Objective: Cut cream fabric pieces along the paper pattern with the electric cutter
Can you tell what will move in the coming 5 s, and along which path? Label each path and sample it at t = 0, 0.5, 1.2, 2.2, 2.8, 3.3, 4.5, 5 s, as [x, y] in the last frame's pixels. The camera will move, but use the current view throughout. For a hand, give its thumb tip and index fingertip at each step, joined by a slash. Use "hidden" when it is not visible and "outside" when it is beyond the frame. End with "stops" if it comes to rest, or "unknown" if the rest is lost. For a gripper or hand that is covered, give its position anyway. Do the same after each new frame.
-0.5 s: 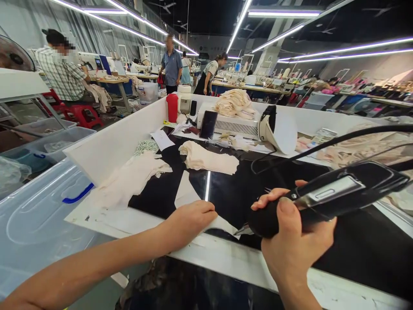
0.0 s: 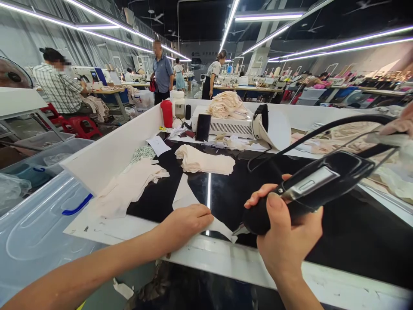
black electric cutter: [302, 191] [297, 189] [293, 191] [279, 175] [275, 173] [274, 176] [253, 168] [255, 173]
left hand: [202, 220]/[208, 224] [206, 216]/[210, 220] [212, 240]/[212, 223] [217, 262]/[222, 227] [216, 262]/[221, 228] [216, 260]/[221, 228] [215, 260]/[220, 227] [211, 238]/[210, 220]
right hand: [264, 187]/[282, 181] [259, 186]/[274, 182] [258, 188]/[275, 182] [249, 173]/[265, 166] [246, 170]/[258, 167] [247, 174]/[258, 172] [231, 168]/[240, 171] [231, 173]/[242, 175]

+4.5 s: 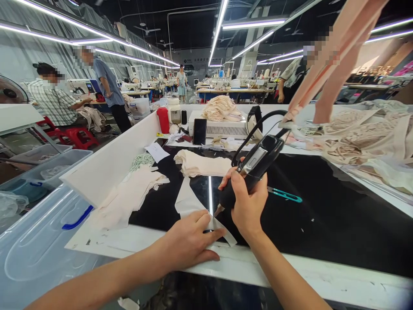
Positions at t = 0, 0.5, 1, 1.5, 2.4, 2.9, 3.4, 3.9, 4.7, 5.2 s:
black electric cutter: [250, 170] [253, 174] [258, 175] [252, 169] [257, 170] [255, 172] [251, 172] [272, 174] [281, 179] [276, 180]
cream fabric piece: [195, 208] [195, 205] [196, 208] [194, 207] [194, 206] [193, 206] [196, 206] [204, 214] [212, 215] [211, 214]
left hand: [221, 265]/[223, 230] [215, 242]/[213, 224] [213, 255]/[212, 226] [214, 262]/[212, 226] [213, 260]/[213, 227] [212, 258]/[211, 227] [214, 256]/[212, 226] [193, 219]/[206, 217] [205, 218]/[208, 215] [206, 222]/[203, 217]
right hand: [229, 170]/[238, 173] [230, 176]/[240, 177] [231, 176]/[243, 177] [229, 169]/[239, 171] [232, 171]/[243, 170] [230, 173]/[240, 175] [230, 172]/[240, 168] [249, 173]/[259, 168] [248, 185]/[257, 174] [243, 186]/[255, 175]

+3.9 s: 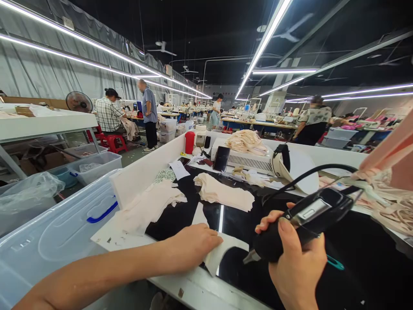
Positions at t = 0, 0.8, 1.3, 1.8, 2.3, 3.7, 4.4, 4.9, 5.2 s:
black electric cutter: [303, 222] [314, 230] [308, 230] [305, 228] [309, 230] [297, 217] [290, 213] [302, 225] [301, 226]
cream fabric piece: [216, 247] [225, 250] [224, 249] [208, 241] [208, 238] [214, 244] [216, 246] [222, 254] [224, 256]
left hand: [204, 248]/[218, 251] [218, 252]/[221, 249] [219, 257]/[216, 250] [228, 282]/[230, 287] [223, 276]/[228, 276] [220, 284]/[230, 276] [227, 308]/[236, 284] [231, 286]/[231, 273] [227, 282]/[230, 272]
right hand: [276, 213]/[287, 211] [276, 226]/[285, 217] [270, 226]/[282, 218] [270, 223]/[281, 215] [272, 224]/[284, 217] [263, 213]/[276, 208] [257, 210]/[272, 204] [265, 219]/[281, 213] [267, 220]/[282, 213]

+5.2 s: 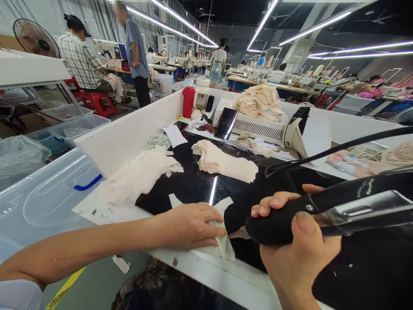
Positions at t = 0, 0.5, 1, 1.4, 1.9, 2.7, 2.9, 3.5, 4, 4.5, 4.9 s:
black electric cutter: hidden [316, 191] [317, 188] hidden hidden hidden [328, 190] [309, 178] [322, 175] [412, 191] hidden
cream fabric piece: [218, 222] [217, 221] [218, 223] [211, 250] [208, 250] [210, 252] [212, 252] [214, 253] [204, 250] [197, 236] [207, 245]
left hand: [220, 245]/[223, 235] [219, 245]/[225, 236] [220, 253]/[225, 237] [224, 229]/[228, 224] [215, 220]/[222, 222] [212, 238]/[221, 229] [213, 238]/[222, 230] [213, 238]/[224, 229] [212, 235]/[222, 227] [212, 204]/[212, 213] [236, 222]/[234, 231]
right hand: [288, 201]/[306, 191] [280, 189]/[299, 182] [276, 183]/[294, 178] [289, 196]/[304, 187] [290, 198]/[305, 188] [288, 196]/[309, 185] [282, 190]/[304, 182] [276, 179]/[296, 175] [270, 175]/[284, 172] [315, 183]/[318, 170] [282, 208]/[265, 206]

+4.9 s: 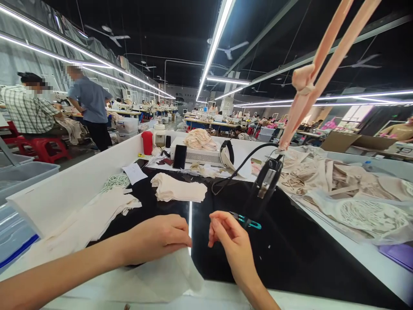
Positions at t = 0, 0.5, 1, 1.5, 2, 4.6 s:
cream fabric piece: [165, 277] [195, 258] [176, 234] [185, 195] [186, 193] [179, 189]
left hand: [188, 242]/[190, 253] [172, 212]/[175, 215] [174, 217]/[180, 222] [174, 171]/[171, 178] [172, 179]/[170, 181] [163, 230]/[167, 232]
right hand: [213, 216]/[208, 219] [180, 221]/[183, 241] [168, 206]/[174, 220] [189, 190]/[192, 191] [199, 186]/[200, 185] [183, 239]/[188, 226]

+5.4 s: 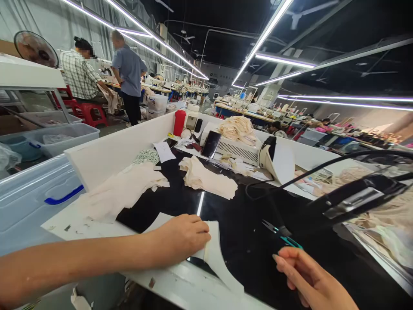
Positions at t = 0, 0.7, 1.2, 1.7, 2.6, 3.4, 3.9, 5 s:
black electric cutter: [342, 207] [329, 202] [270, 180] [266, 179] [266, 179] [267, 180] [264, 179] [258, 179]
cream fabric piece: [203, 248] [200, 249] [191, 247] [189, 247] stops
left hand: [199, 239]/[203, 244] [217, 248]/[216, 252] [223, 258]/[221, 250] [226, 256]/[222, 246] [224, 255]/[218, 247] [222, 254]/[219, 247] stops
right hand: [279, 255]/[282, 253] [297, 201]/[320, 187] [264, 184]/[275, 181] [264, 186]/[268, 181] [259, 186]/[267, 182] [263, 187]/[267, 185] [259, 186]/[268, 186] [254, 186]/[262, 183]

